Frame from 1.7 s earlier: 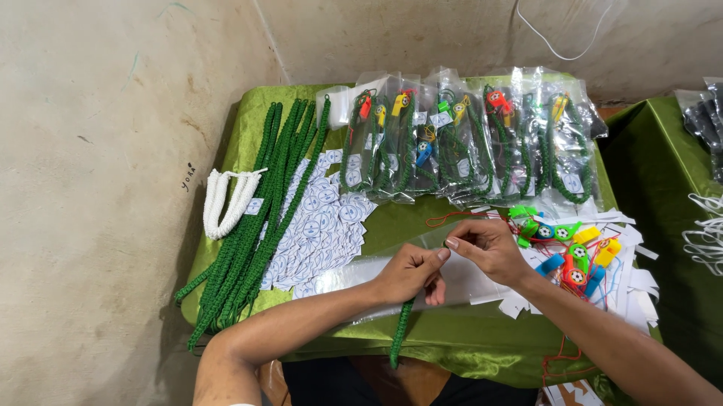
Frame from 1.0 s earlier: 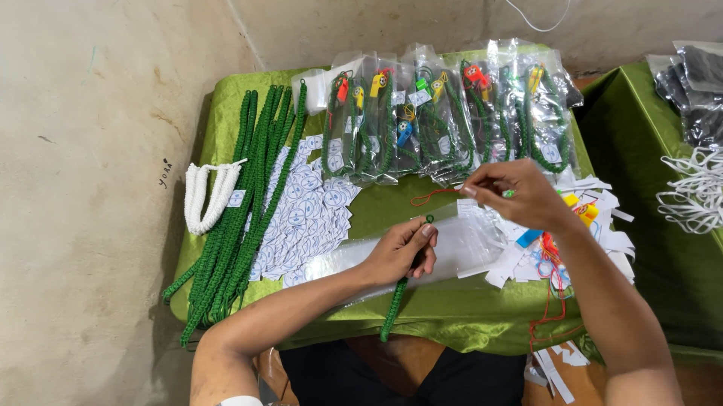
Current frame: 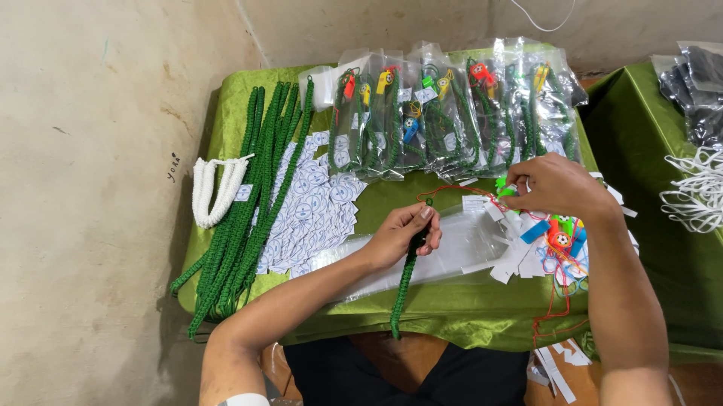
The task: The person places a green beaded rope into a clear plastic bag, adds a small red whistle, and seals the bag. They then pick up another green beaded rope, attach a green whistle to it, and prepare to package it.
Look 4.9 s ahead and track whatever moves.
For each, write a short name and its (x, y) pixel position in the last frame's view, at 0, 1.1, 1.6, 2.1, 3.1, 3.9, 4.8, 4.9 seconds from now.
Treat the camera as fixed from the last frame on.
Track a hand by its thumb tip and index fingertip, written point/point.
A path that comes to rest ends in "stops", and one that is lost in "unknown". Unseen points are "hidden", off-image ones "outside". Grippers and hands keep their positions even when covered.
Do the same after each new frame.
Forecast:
green braided rope: (408, 270) (393, 270) (396, 270) (394, 268) (395, 265) (396, 264) (397, 271) (397, 271)
green soccer whistle with red string: (505, 195) (430, 218) (432, 223) (430, 221) (424, 214) (427, 213) (433, 210) (430, 206)
long white paper strip: hidden (376, 193) (449, 145) (559, 165) hidden hidden hidden hidden
left hand: (429, 210)/(436, 230) (426, 207)/(405, 219) (425, 214)/(406, 220) (421, 211)/(403, 218) (411, 198)/(399, 208) (415, 205)/(402, 210) (428, 217)/(408, 216) (428, 218)/(408, 219)
right hand: (510, 204)/(517, 191) (441, 212)/(440, 209) (522, 159)/(520, 157) (626, 135)/(631, 138) (506, 173)/(497, 176) (565, 114)/(562, 107) (530, 143)/(529, 133) (515, 151)/(512, 141)

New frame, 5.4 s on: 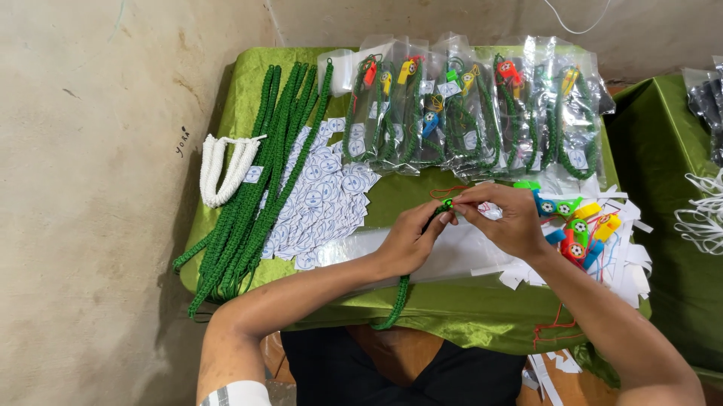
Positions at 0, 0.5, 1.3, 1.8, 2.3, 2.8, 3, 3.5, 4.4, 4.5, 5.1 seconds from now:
green soccer whistle with red string: (447, 204) (449, 203) (450, 205) (449, 205) (459, 205) (443, 243) (444, 235) (443, 237) (454, 230) (456, 227) (460, 202)
left hand: (449, 210)/(453, 222) (453, 221)/(462, 214) (455, 221)/(458, 224) (452, 220)/(454, 224) (451, 213)/(458, 218) (448, 216)/(457, 216) (449, 217)/(452, 223) (448, 212)/(450, 227) (449, 216)/(452, 230) (450, 216)/(451, 229) (430, 204)/(444, 211)
right hand: (459, 209)/(459, 201) (457, 216)/(456, 207) (457, 219)/(467, 206) (465, 215)/(469, 209) (472, 200)/(474, 191) (562, 151)/(574, 137) (560, 153)/(574, 135) (455, 215)/(448, 203) (476, 195)/(471, 192) (481, 190)/(477, 187) (458, 204)/(448, 199)

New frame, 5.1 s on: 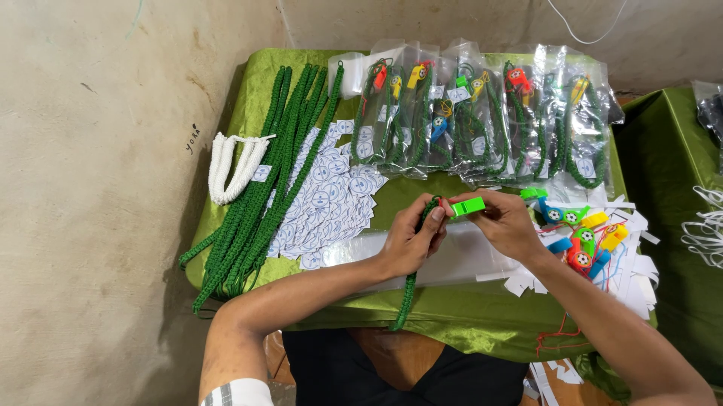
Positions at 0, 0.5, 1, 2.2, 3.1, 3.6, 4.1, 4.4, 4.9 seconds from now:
green soccer whistle with red string: (467, 206) (459, 207) (459, 217) (470, 240) (462, 231) (460, 233) (457, 238) stops
left hand: (437, 207)/(451, 215) (438, 201)/(447, 202) (450, 210)/(455, 212) (461, 230)/(457, 235) (450, 210)/(452, 213) (448, 214)/(450, 209) (447, 214)/(450, 211) (448, 217)/(452, 213) (452, 218)/(450, 211)
right hand: (465, 208)/(455, 203) (458, 225)/(451, 225) (473, 215)/(467, 211) (465, 212)/(458, 216) (463, 208)/(461, 212) (463, 210)/(461, 214) (457, 220)/(455, 223) (457, 223)/(455, 226) (465, 216)/(457, 213)

